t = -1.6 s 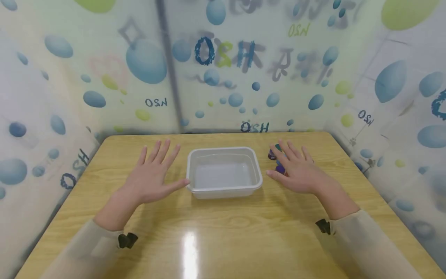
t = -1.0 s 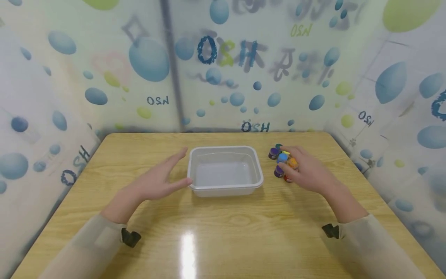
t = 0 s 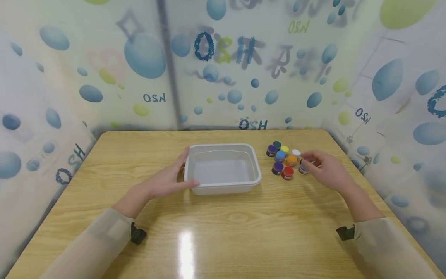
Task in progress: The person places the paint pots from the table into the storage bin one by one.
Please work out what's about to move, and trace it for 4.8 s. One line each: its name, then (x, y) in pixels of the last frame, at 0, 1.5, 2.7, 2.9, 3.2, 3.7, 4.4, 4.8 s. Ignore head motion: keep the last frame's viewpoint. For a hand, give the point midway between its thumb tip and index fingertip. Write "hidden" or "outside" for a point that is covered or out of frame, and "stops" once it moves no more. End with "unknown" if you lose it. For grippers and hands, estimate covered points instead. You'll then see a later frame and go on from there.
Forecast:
red-lidded paint pot: (288, 173) (286, 162) (220, 157) (213, 157) (206, 162) (201, 165) stops
right hand: (296, 160) (281, 165) (215, 159) (208, 160) (201, 163) (196, 166) stops

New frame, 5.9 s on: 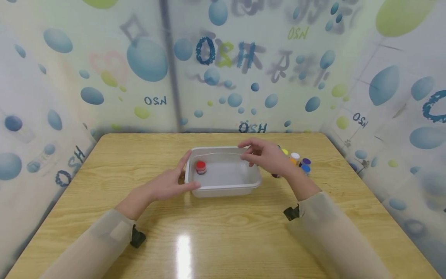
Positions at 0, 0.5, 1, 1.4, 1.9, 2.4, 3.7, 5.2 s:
blue-lidded paint pot: (305, 170) (305, 170) (305, 170) (305, 170) (304, 170) (303, 171) (279, 163) (213, 165)
right hand: (236, 153) (271, 157) (299, 165) (303, 168) (301, 169) (299, 170) (275, 163) (208, 165)

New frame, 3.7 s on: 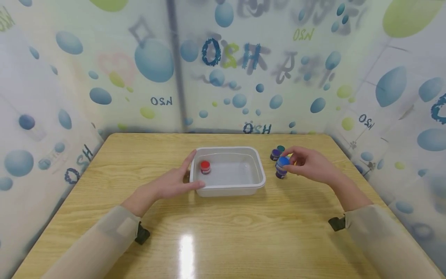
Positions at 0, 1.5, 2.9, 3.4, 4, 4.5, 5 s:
blue-lidded paint pot: (283, 164) (217, 165) stops
right hand: (279, 164) (212, 165) (211, 164) (223, 154) (268, 157) (292, 169) (283, 170)

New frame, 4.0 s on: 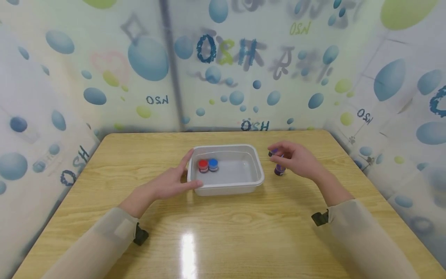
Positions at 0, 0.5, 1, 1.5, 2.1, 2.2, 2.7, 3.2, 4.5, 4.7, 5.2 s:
purple-lidded paint pot: (279, 170) (279, 170) (279, 170) (280, 170) (282, 167) (282, 162) (262, 154) (233, 158) (206, 174) stops
right hand: (266, 155) (290, 166) (281, 168) (278, 169) (280, 167) (280, 163) (260, 155) (231, 159) (202, 174) stops

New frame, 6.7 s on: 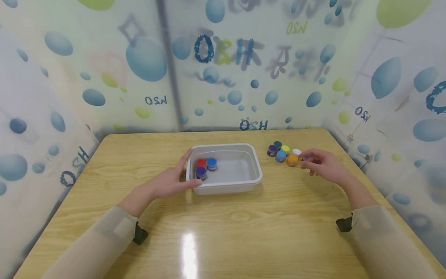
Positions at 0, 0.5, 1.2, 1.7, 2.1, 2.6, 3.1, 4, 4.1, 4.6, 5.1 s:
purple-lidded paint pot: (305, 160) (305, 160) (305, 160) (309, 159) (300, 154) (262, 156) (228, 165) (202, 177) stops
right hand: (296, 160) (306, 158) (303, 159) (307, 159) (298, 154) (261, 157) (227, 166) (199, 179) stops

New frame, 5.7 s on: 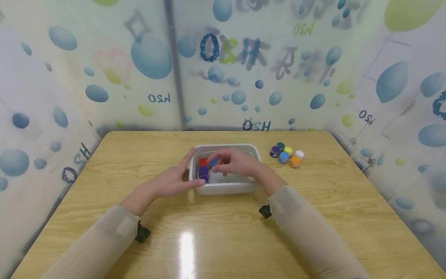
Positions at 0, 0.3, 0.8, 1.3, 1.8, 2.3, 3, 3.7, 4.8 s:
orange-lidded paint pot: (295, 162) (295, 162) (295, 162) (295, 162) (295, 162) (295, 163) (288, 158) (245, 159) (215, 170)
right hand: (207, 167) (228, 163) (272, 164) (294, 168) (294, 161) (292, 163) (285, 159) (243, 160) (211, 170)

